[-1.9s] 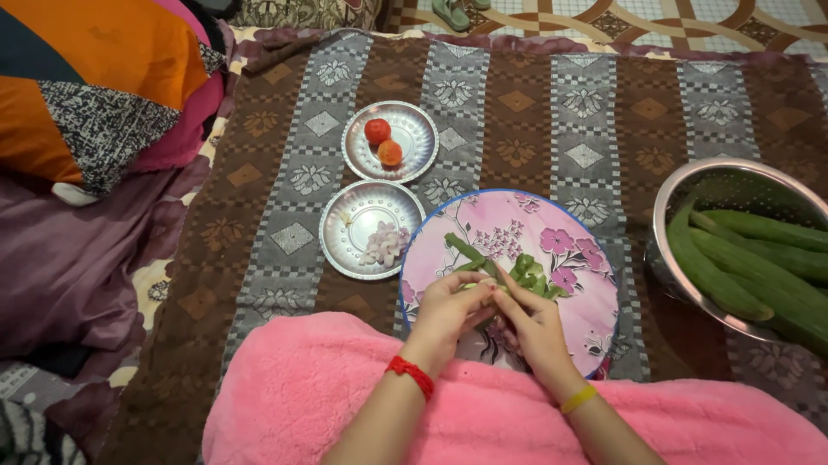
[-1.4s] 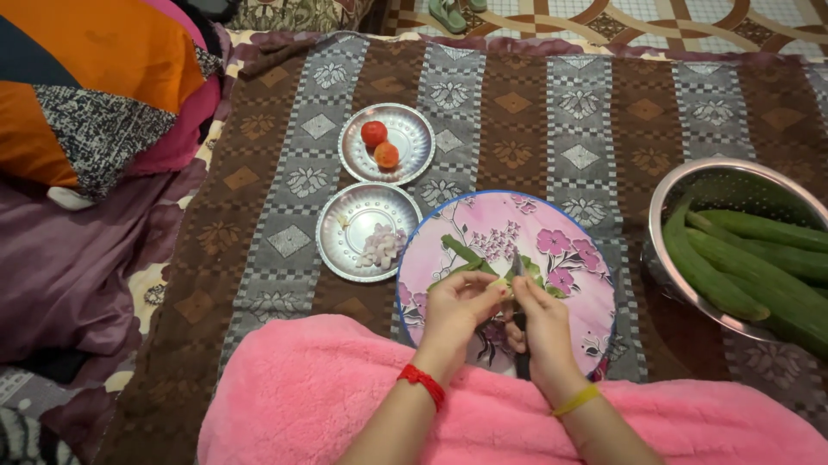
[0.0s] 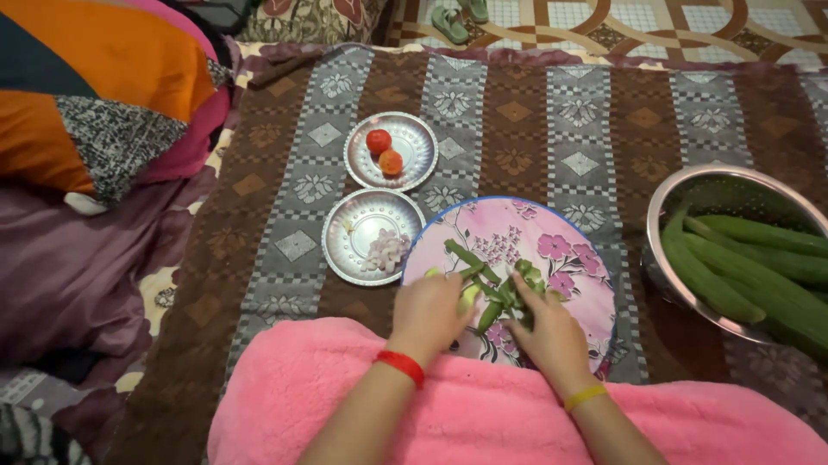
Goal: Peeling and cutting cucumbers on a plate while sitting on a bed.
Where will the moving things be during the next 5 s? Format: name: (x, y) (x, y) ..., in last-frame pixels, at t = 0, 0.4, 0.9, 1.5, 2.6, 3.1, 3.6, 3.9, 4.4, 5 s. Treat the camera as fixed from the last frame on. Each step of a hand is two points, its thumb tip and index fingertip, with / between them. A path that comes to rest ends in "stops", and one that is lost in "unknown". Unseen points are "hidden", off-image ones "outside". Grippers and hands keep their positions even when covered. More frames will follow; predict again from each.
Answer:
black-handled peeler: (528, 314) (561, 309) (563, 294) (532, 298) hidden hidden (527, 313) (525, 313) hidden hidden
long cucumber piece: (468, 297) (462, 286) (466, 288) (486, 313) (469, 306) (492, 296) (502, 296) (500, 294) (489, 291) (473, 287)
left hand: (475, 299)/(455, 294) (472, 293)/(450, 294) (459, 280)/(472, 281) (482, 296)/(507, 296) (471, 260)/(497, 276) (488, 258)/(518, 267) (495, 262)/(517, 270) (492, 259)/(513, 264) (478, 257)/(494, 265) (459, 262)/(478, 267)
right hand: (508, 327)/(514, 272) (532, 328)/(557, 269) (541, 300)/(556, 253) (505, 313)/(520, 256) (455, 341)/(485, 255) (477, 335)/(503, 254) (490, 332)/(512, 261) (490, 327)/(510, 260) (491, 322)/(500, 276) (489, 319)/(488, 282)

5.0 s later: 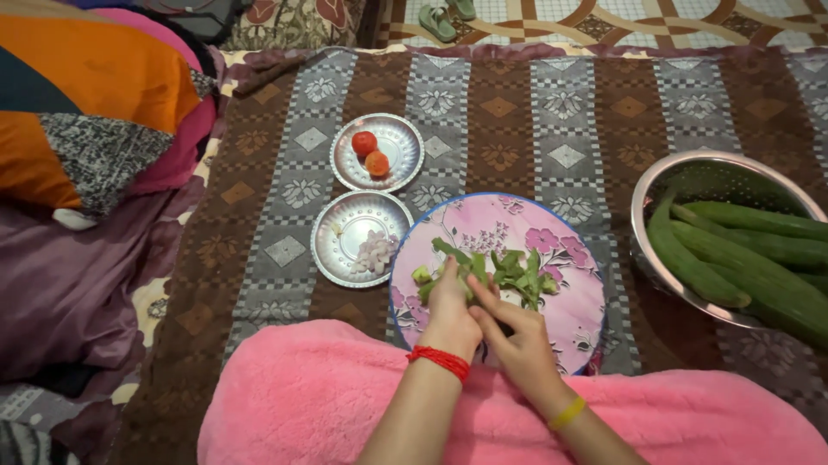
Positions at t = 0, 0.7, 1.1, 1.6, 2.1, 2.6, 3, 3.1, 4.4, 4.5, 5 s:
black-handled peeler: hidden (515, 305) (513, 306) (509, 305) (510, 301) (573, 273) (509, 281) (502, 279) hidden hidden hidden
long cucumber piece: (463, 284) (453, 281) (455, 273) (462, 269) (467, 269) (474, 278) (474, 287) (474, 288) (479, 288) (480, 288) (464, 277)
left hand: (449, 259)/(467, 264) (439, 258)/(448, 265) (490, 281)/(473, 268) (491, 283)/(473, 272) (488, 283)/(487, 281) (484, 298)/(471, 291) (468, 260)/(494, 280) (466, 260)/(493, 278) (470, 263)/(490, 266) (470, 264)/(491, 264) (453, 264)/(478, 269)
right hand: (475, 315)/(473, 278) (490, 300)/(501, 251) (515, 284)/(507, 250) (507, 286)/(503, 260) (509, 279)/(512, 270) (579, 270)/(581, 263) (512, 289)/(511, 246) (504, 294)/(503, 249) (477, 322)/(482, 277) stops

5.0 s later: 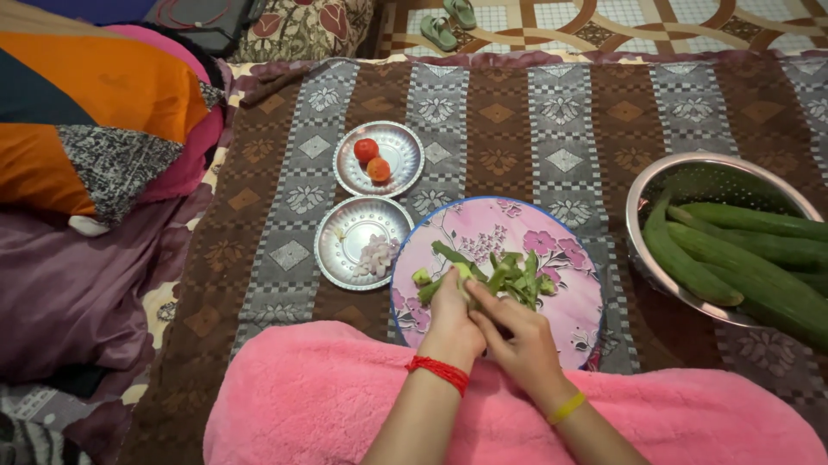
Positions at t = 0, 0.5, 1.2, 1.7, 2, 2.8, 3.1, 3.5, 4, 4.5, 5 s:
long cucumber piece: (463, 280) (458, 281) (450, 280) (456, 280) (454, 279) (462, 295) (472, 306) (474, 292) (461, 284) (455, 287) (449, 282)
left hand: (452, 268)/(476, 272) (444, 254)/(464, 258) (459, 272)/(466, 278) (481, 290)/(459, 278) (479, 288)/(458, 283) (456, 280)/(476, 280) (468, 280)/(490, 281) (463, 278)/(484, 277) (458, 280)/(467, 282) (448, 270)/(464, 270) (441, 272)/(457, 272)
right hand: (476, 318)/(473, 281) (497, 296)/(496, 295) (508, 293)/(507, 281) (501, 307)/(503, 288) (503, 302)/(508, 286) (469, 319)/(478, 268) (466, 333)/(474, 271) (469, 325)/(470, 280) (471, 323)/(458, 289) (497, 298)/(496, 292) (516, 302)/(512, 294)

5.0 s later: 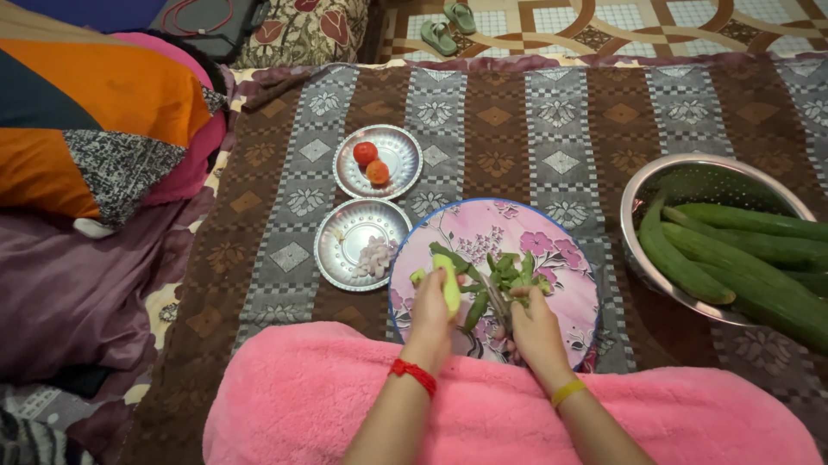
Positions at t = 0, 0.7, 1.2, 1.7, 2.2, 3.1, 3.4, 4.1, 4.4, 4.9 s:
black-handled peeler: (502, 307) (513, 276) (512, 260) (523, 283) (539, 278) (498, 289) (486, 301) (484, 296) (489, 295) (497, 299)
long cucumber piece: (448, 284) (450, 237) (460, 231) (453, 233) stops
green cucumber end piece: (439, 278) (439, 278) (439, 278) (439, 278) (439, 278) (444, 296) (449, 294) (469, 302) (473, 314) (482, 297)
left hand: (440, 274)/(455, 274) (450, 248)/(450, 231) (447, 236)/(446, 209) (431, 269)/(437, 253) (442, 278)/(454, 266) (424, 300)/(429, 292) (453, 306)/(455, 288) (462, 306)/(465, 297) (461, 312)/(472, 306) (470, 304)/(465, 301)
right hand: (514, 303)/(510, 295) (504, 304)/(522, 273) (509, 293)/(528, 264) (518, 318)/(538, 281) (529, 292)/(542, 280) (495, 302)/(514, 284) (482, 316)/(483, 294) (487, 309)/(485, 288) (499, 294)/(494, 275) (501, 291)/(507, 278)

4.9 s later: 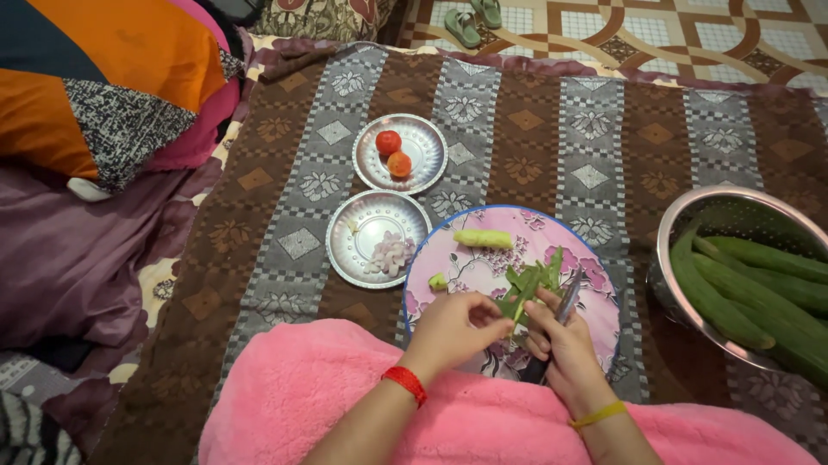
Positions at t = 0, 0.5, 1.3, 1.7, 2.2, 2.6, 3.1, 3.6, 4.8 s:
black-handled peeler: (554, 325) (564, 327) (572, 329) (576, 322) (610, 306) (614, 306) stops
small cucumber chunk: (437, 282) (455, 279) (478, 276) (451, 273) (452, 263) (453, 255) stops
green cucumber end piece: (517, 314) (524, 311) (538, 307) (538, 307) (538, 307) hidden hidden hidden hidden
bunch of green cucumber peels: (528, 288) (528, 288) (528, 288) (528, 288) (528, 288) (528, 288) (528, 288) (529, 302) (543, 310)
left hand: (505, 320)/(498, 316) (469, 285)/(466, 282) (467, 279)/(481, 266) (462, 280)/(451, 270) (451, 267)/(447, 232) (496, 345)/(483, 284) (490, 378)/(474, 329) (500, 346)/(478, 291) (530, 304)/(529, 298)
right hand: (532, 307)/(536, 292) (537, 304)/(547, 294) (550, 309)/(564, 294) (561, 313)/(570, 302) (597, 315)/(626, 286) (530, 323)/(560, 296) (507, 359)/(549, 353) (562, 293)/(579, 283) (564, 291)/(536, 291)

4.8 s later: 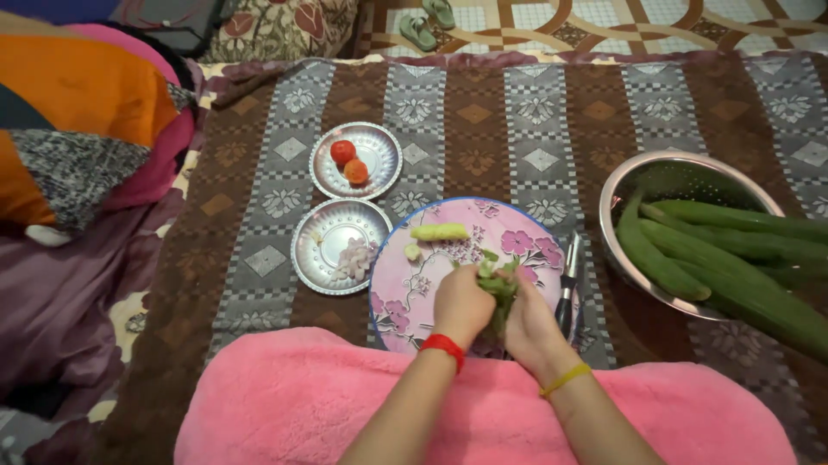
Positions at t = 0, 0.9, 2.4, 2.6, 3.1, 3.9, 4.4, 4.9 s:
bunch of green cucumber peels: (498, 291) outside outside hidden hidden hidden hidden hidden
small green peel scraps: hidden (487, 315) (487, 315) (487, 315) (482, 317) (461, 318) (485, 307) (454, 313)
left hand: (486, 286)/(487, 281) outside (473, 314)/(473, 302) (472, 326)/(464, 308) (466, 314)/(472, 308) (434, 307)/(432, 301) (442, 311)/(437, 306) (422, 293)/(421, 291)
right hand: (518, 270)/(494, 274) outside (533, 288)/(527, 277) (533, 293)/(522, 275) (498, 249)/(501, 247) (457, 327)/(459, 310) (475, 314)/(478, 307) (446, 318)/(450, 314)

